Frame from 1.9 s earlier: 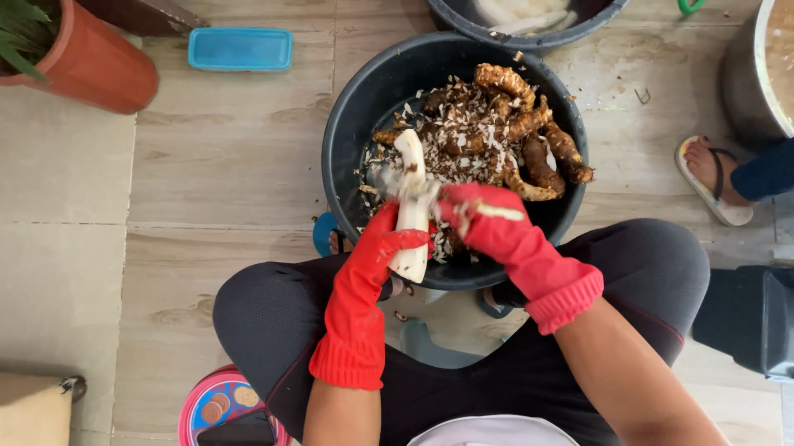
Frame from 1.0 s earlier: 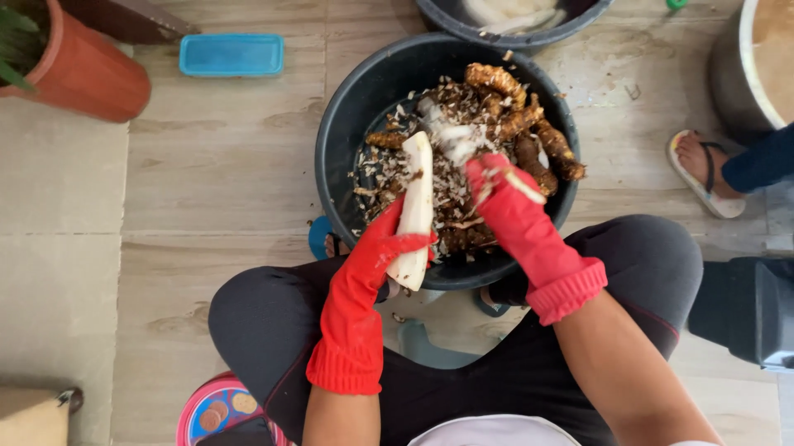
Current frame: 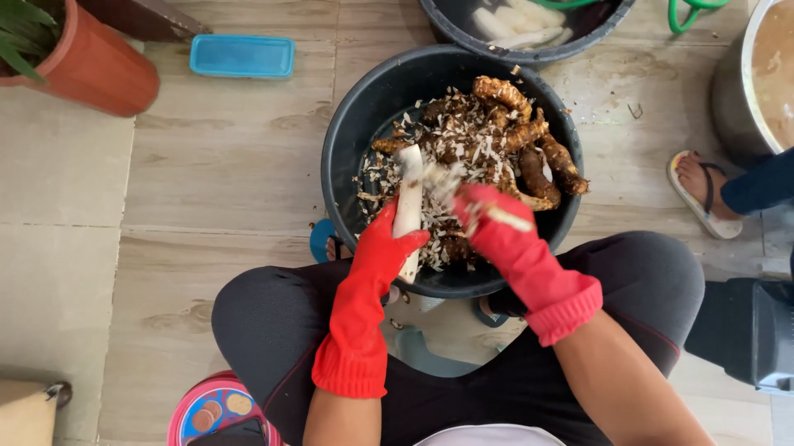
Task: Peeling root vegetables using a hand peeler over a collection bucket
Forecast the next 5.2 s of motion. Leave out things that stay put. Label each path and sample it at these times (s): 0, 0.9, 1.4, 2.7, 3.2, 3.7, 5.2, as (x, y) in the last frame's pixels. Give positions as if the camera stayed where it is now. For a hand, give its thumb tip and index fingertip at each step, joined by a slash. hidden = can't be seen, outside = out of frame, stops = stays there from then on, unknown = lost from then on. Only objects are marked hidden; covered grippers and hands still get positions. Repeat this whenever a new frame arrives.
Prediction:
peeled white root: (408, 211) (400, 210) (394, 212) (415, 227) (411, 216) (397, 208) (423, 229)
yellow-handled peeling knife: (444, 183) (426, 188) (424, 194) (453, 172) (430, 197) (414, 210) (471, 163)
left hand: (436, 238)/(408, 206) (419, 229)/(385, 202) (421, 227)/(387, 201) (439, 245)/(420, 218) (416, 212)/(421, 199) (388, 207)/(419, 212) (433, 249)/(432, 208)
right hand: (450, 206)/(461, 204) (442, 210)/(457, 202) (444, 216)/(459, 212) (459, 202)/(473, 205) (444, 206)/(455, 198) (433, 226)/(436, 215) (474, 178)/(471, 190)

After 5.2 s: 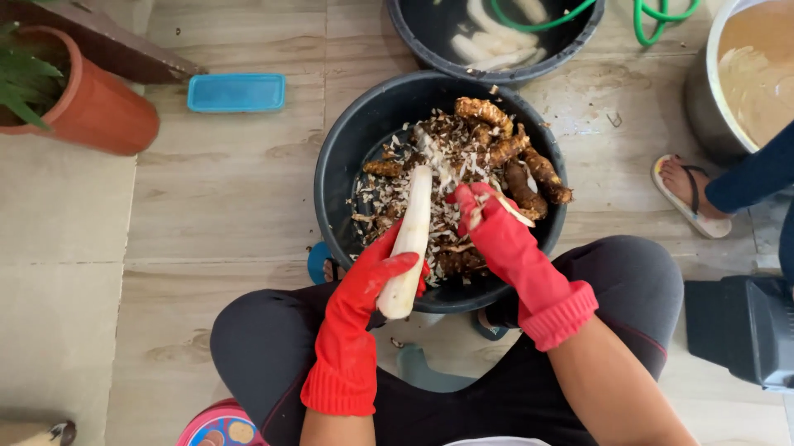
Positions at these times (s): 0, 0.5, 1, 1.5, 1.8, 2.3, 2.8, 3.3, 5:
peeled white root: (411, 242) (384, 225) (392, 233) (398, 235) (398, 238) (366, 221) (382, 221) (372, 212) (426, 32)
yellow-handled peeling knife: (454, 177) (438, 202) (422, 208) (423, 204) (440, 175) (384, 249) (450, 171) (452, 199) hidden
left hand: (420, 260)/(419, 222) (366, 216)/(400, 221) (368, 219)/(410, 239) (377, 217)/(425, 248) (377, 218)/(415, 238) (341, 214)/(374, 223) (361, 216)/(388, 214) (378, 221)/(370, 202) (407, 152)/(396, 151)
right hand: (457, 191)/(457, 203) (448, 219)/(449, 215) (426, 222)/(432, 224) (428, 226)/(435, 223) (453, 195)/(459, 200) (411, 255)/(417, 247) (450, 195)/(454, 203) (457, 227)/(465, 219) unknown

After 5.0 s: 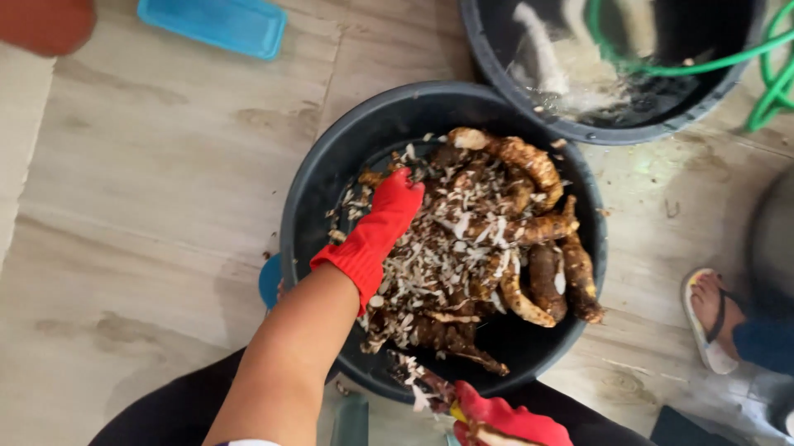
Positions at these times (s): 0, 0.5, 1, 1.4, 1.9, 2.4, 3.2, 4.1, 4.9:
yellow-handled peeling knife: hidden hidden (434, 386) (442, 386) (461, 380) (480, 311) (430, 282) (431, 309) (439, 278)
long brown root: hidden hidden hidden (420, 232) (420, 232) (413, 220) (396, 271) (380, 327) (353, 233)
left hand: (426, 181)/(414, 169) (480, 213)/(480, 196) (466, 271)/(466, 268) (394, 250)/(381, 234) (427, 275)/(437, 263) (418, 280)/(390, 248) (394, 339)/(373, 283) (378, 329)/(362, 281) (356, 233)/(357, 235)

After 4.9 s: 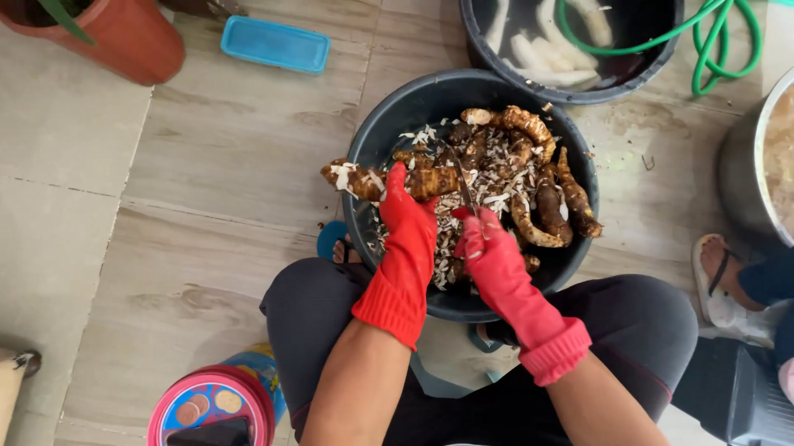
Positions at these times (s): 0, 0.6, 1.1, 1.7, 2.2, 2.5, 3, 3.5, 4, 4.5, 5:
yellow-handled peeling knife: (465, 188) (467, 199) (471, 185) (458, 182) (444, 188) (472, 165) (459, 174) (461, 164) (470, 154) (430, 187) (420, 198)
long brown root: (391, 181) (403, 165) (426, 162) (427, 236) (432, 228) (430, 226) (427, 229) (425, 228) (418, 220) stops
left hand: (399, 163)/(395, 179) (401, 154)/(413, 157) (436, 182)/(418, 154) (421, 209)/(434, 225) (436, 211)/(436, 224) (450, 233)/(430, 207) (443, 253)/(425, 210) (440, 251)/(417, 209) (427, 231)/(427, 223) (418, 277)/(424, 238) (424, 229)/(429, 230)
right hand: (475, 222)/(463, 220) (471, 223)/(458, 232) (485, 194)/(468, 185) (467, 211)/(473, 217) (451, 214)/(458, 214) (467, 197)/(472, 201) (448, 206)/(457, 205) (459, 207)/(464, 209) (460, 209)/(466, 206) (451, 217)/(449, 211) (441, 224)/(449, 215)

